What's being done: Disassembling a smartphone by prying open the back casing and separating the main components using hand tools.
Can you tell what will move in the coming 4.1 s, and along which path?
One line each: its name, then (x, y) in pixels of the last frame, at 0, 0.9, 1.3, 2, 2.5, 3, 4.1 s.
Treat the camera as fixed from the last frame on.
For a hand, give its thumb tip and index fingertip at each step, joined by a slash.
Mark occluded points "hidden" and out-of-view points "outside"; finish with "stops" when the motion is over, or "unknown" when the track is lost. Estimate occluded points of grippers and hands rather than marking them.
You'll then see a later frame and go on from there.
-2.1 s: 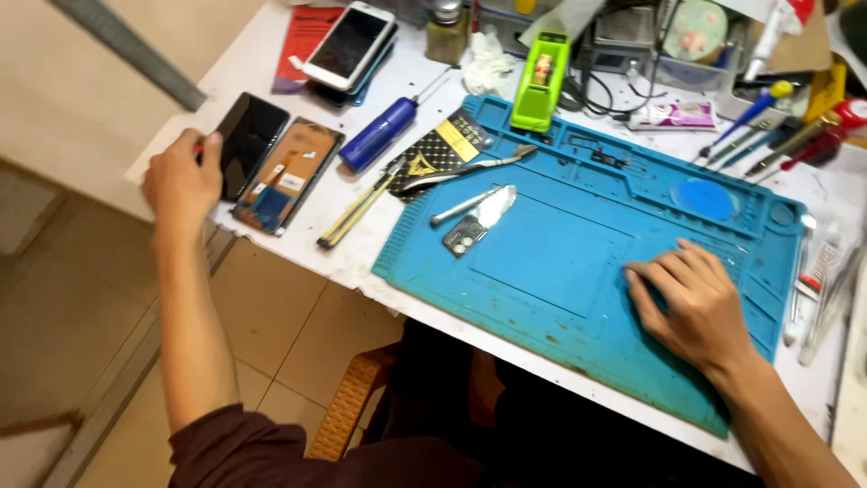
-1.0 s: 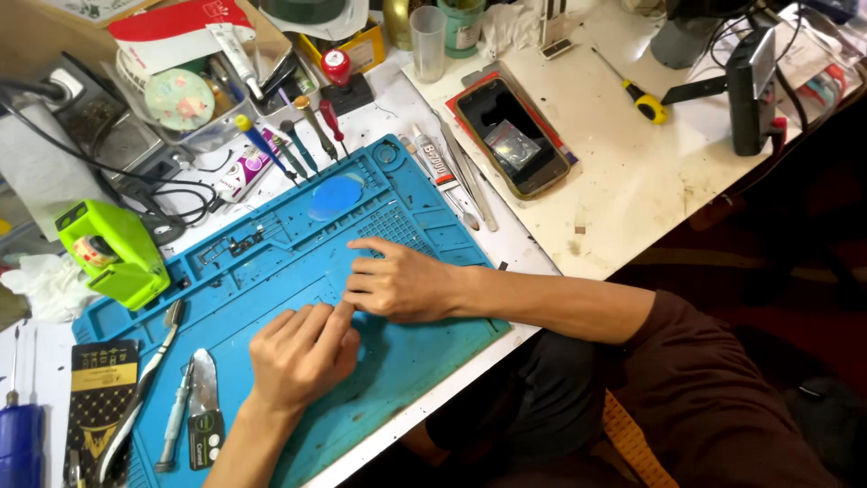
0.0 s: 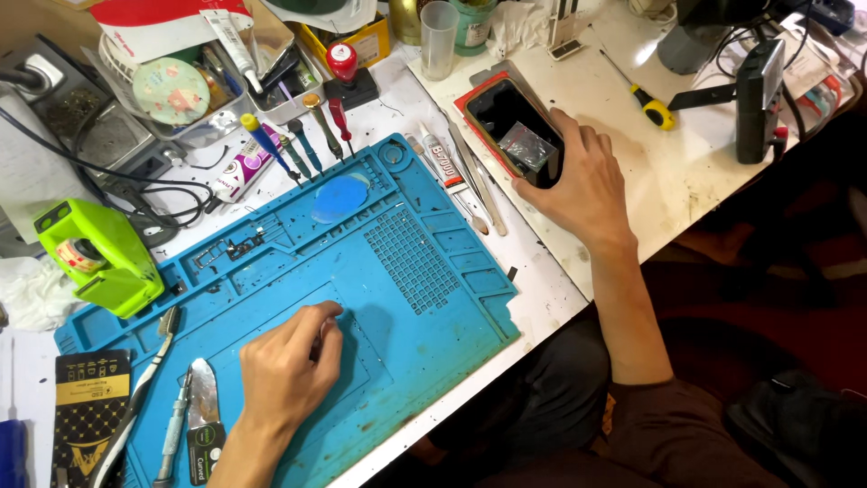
phone in olive case with small plastic bag: (516, 131) (542, 123) (552, 122) (549, 130) (522, 138) (513, 137) (527, 130)
right hand: (515, 182)/(553, 112) (532, 164)/(592, 99) (537, 162)/(604, 112) (545, 161)/(612, 123) (515, 174)/(573, 123) (500, 178)/(559, 113) (519, 173)/(561, 114)

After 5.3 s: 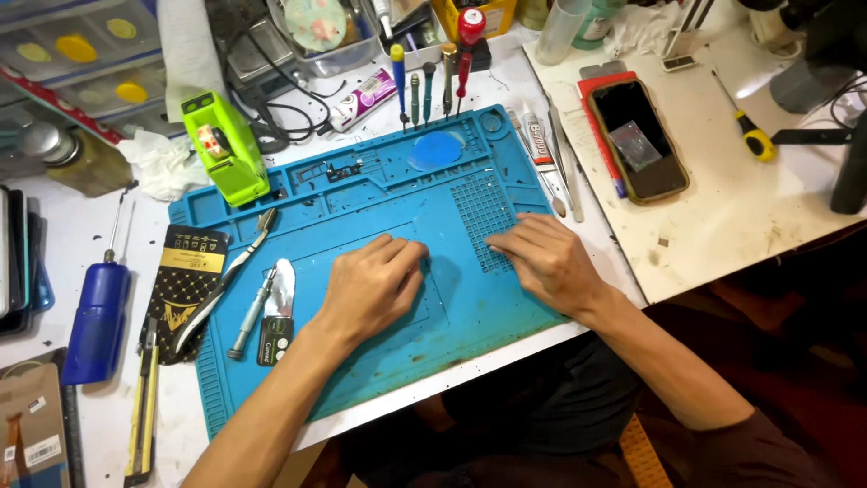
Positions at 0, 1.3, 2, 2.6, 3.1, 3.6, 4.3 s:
left hand: (411, 260)/(418, 263) (203, 349)/(216, 340) outside (47, 253)/outside (63, 265)/outside outside outside
right hand: (498, 243)/(487, 245) (478, 267)/(457, 216) (489, 270)/(474, 224) (473, 278)/(451, 233) (469, 277)/(449, 235) stops

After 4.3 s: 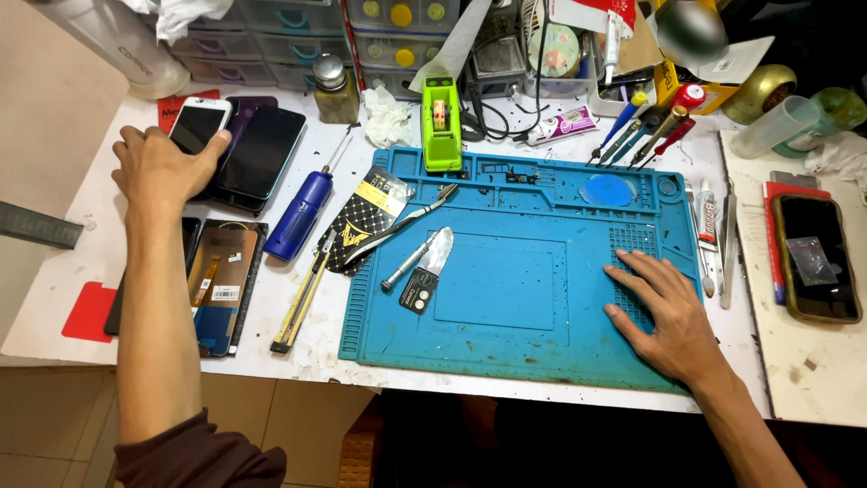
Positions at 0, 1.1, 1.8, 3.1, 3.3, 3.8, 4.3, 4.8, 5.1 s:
black smartphone with light blue back: (261, 152) (270, 153) (533, 262) (589, 263) (589, 279) (600, 284) (615, 281) (631, 284) (638, 294)
left hand: (222, 132)/(157, 137) (265, 147)/(239, 144) (510, 234)/(506, 237) (555, 234)/(556, 223) (566, 233)/(570, 227) (543, 207)/(540, 219) (427, 149)/(435, 185) (439, 210)/(421, 229) (415, 271)/(403, 271)
right hand: (610, 308)/(606, 268) (610, 311)/(607, 268) (627, 306)/(635, 256) (637, 286)/(611, 253) (622, 310)/(598, 285) (632, 259)/(563, 293) (641, 259)/(582, 287) (650, 270)/(600, 296) (661, 272)/(608, 300)

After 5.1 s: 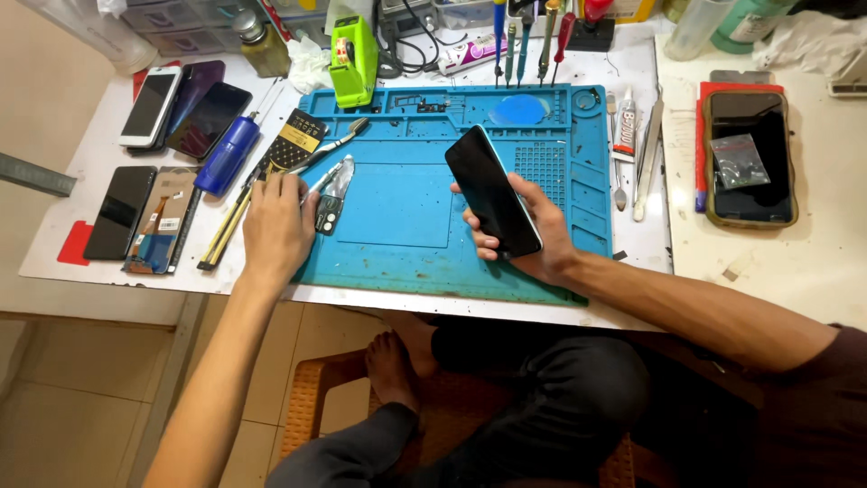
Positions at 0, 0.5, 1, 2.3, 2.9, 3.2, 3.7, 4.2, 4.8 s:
black smartphone with light blue back: (493, 191) (489, 194) (490, 189) (503, 182) (491, 173) (490, 176) (495, 173) (486, 157) (487, 162)
silver precision screwdriver: (322, 180) (319, 169) (349, 129) (474, 46) stops
metal pry blade with black handle: (333, 197) (333, 197) (333, 197) (333, 197) (333, 197) (333, 197) (333, 197) (333, 197) (341, 181)
left hand: (314, 194)/(299, 193) (298, 205)/(324, 175) (332, 127)/(320, 125) (460, 33)/(464, 48) (451, 245)/(490, 270) (440, 253)/(487, 269) (273, 145)/(273, 153) (343, 192)/(338, 171) (331, 196)/(323, 160)
right hand: (515, 166)/(466, 200) (507, 173)/(462, 202) (509, 170)/(447, 187) (523, 169)/(469, 177) (509, 158)/(460, 166) (507, 158)/(458, 167) (511, 162)/(475, 171) (506, 141)/(468, 163) (507, 150)/(473, 160)

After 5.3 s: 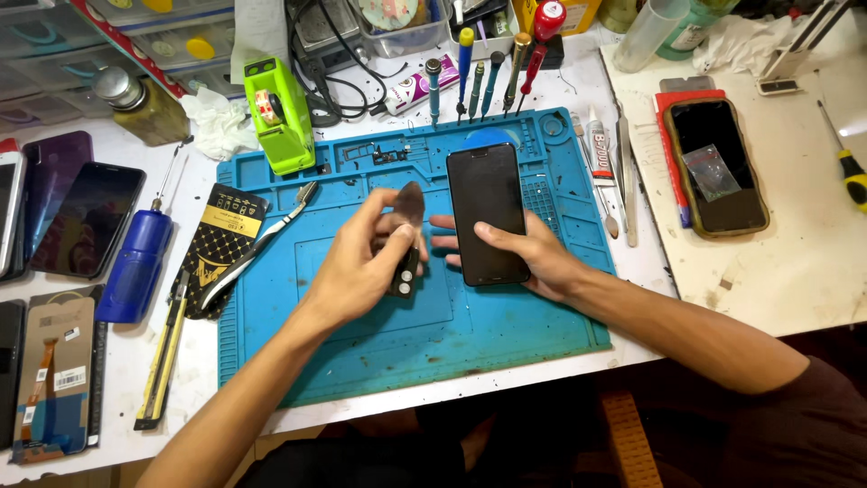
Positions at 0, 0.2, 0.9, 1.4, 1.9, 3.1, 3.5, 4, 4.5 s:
black smartphone with light blue back: (488, 214) (497, 206) (497, 212) (497, 213) (497, 212) (488, 232) (487, 234) (475, 250) (473, 254)
metal pry blade with black handle: (406, 237) (438, 224) (458, 241) (435, 247) (435, 249) (431, 254) (431, 252) (413, 235) (398, 233)
left hand: (408, 227)/(415, 217) (442, 222)/(448, 235) (462, 255)/(470, 264) (451, 249)/(461, 267) (453, 255)/(460, 270) (446, 246)/(451, 264) (444, 242)/(451, 264) (423, 227)/(433, 248) (416, 223)/(425, 247)
right hand: (473, 228)/(450, 201) (488, 218)/(482, 200) (483, 228)/(480, 199) (482, 228)/(476, 204) (478, 231)/(476, 209) (481, 250)/(474, 228) (477, 253)/(470, 230) (463, 277)/(452, 254) (466, 291)/(451, 266)

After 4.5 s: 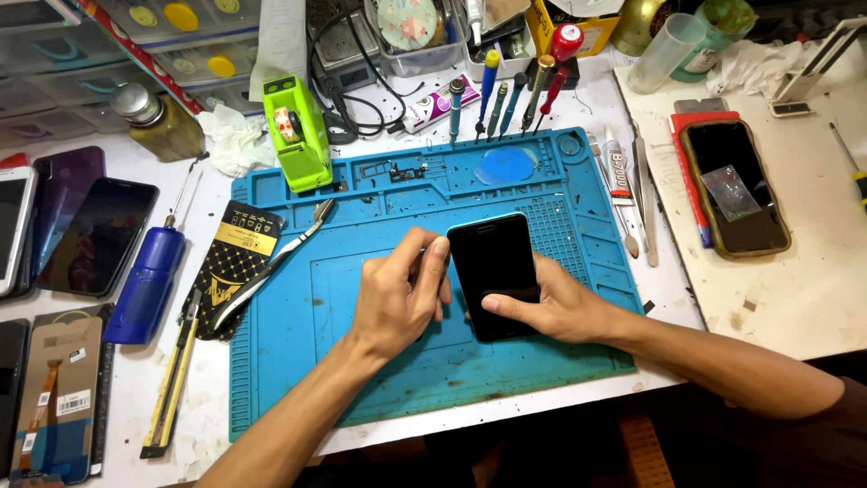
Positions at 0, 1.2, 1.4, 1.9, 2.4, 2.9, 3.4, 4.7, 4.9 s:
black smartphone with light blue back: (494, 277) (501, 292) (502, 298) (504, 303) (495, 307) (497, 306) (497, 293) (524, 289) (527, 288)
metal pry blade with black handle: (433, 258) (443, 266) (445, 274) (451, 286) hidden hidden hidden hidden hidden
left hand: (443, 246)/(451, 270) (432, 264)/(444, 278) (412, 266)/(437, 280) (423, 284)/(431, 293) (399, 296)/(423, 298) (391, 300)/(426, 301) (384, 284)/(419, 274) (424, 261)/(450, 259) (424, 258)/(453, 255)
right hand: (488, 314)/(472, 288) (490, 311)/(484, 299) (492, 315)/(487, 309) (494, 328)/(482, 305) (489, 331)/(466, 302) (491, 330)/(467, 302) (487, 318)/(463, 298) (567, 287)/(475, 254) (569, 285)/(477, 267)

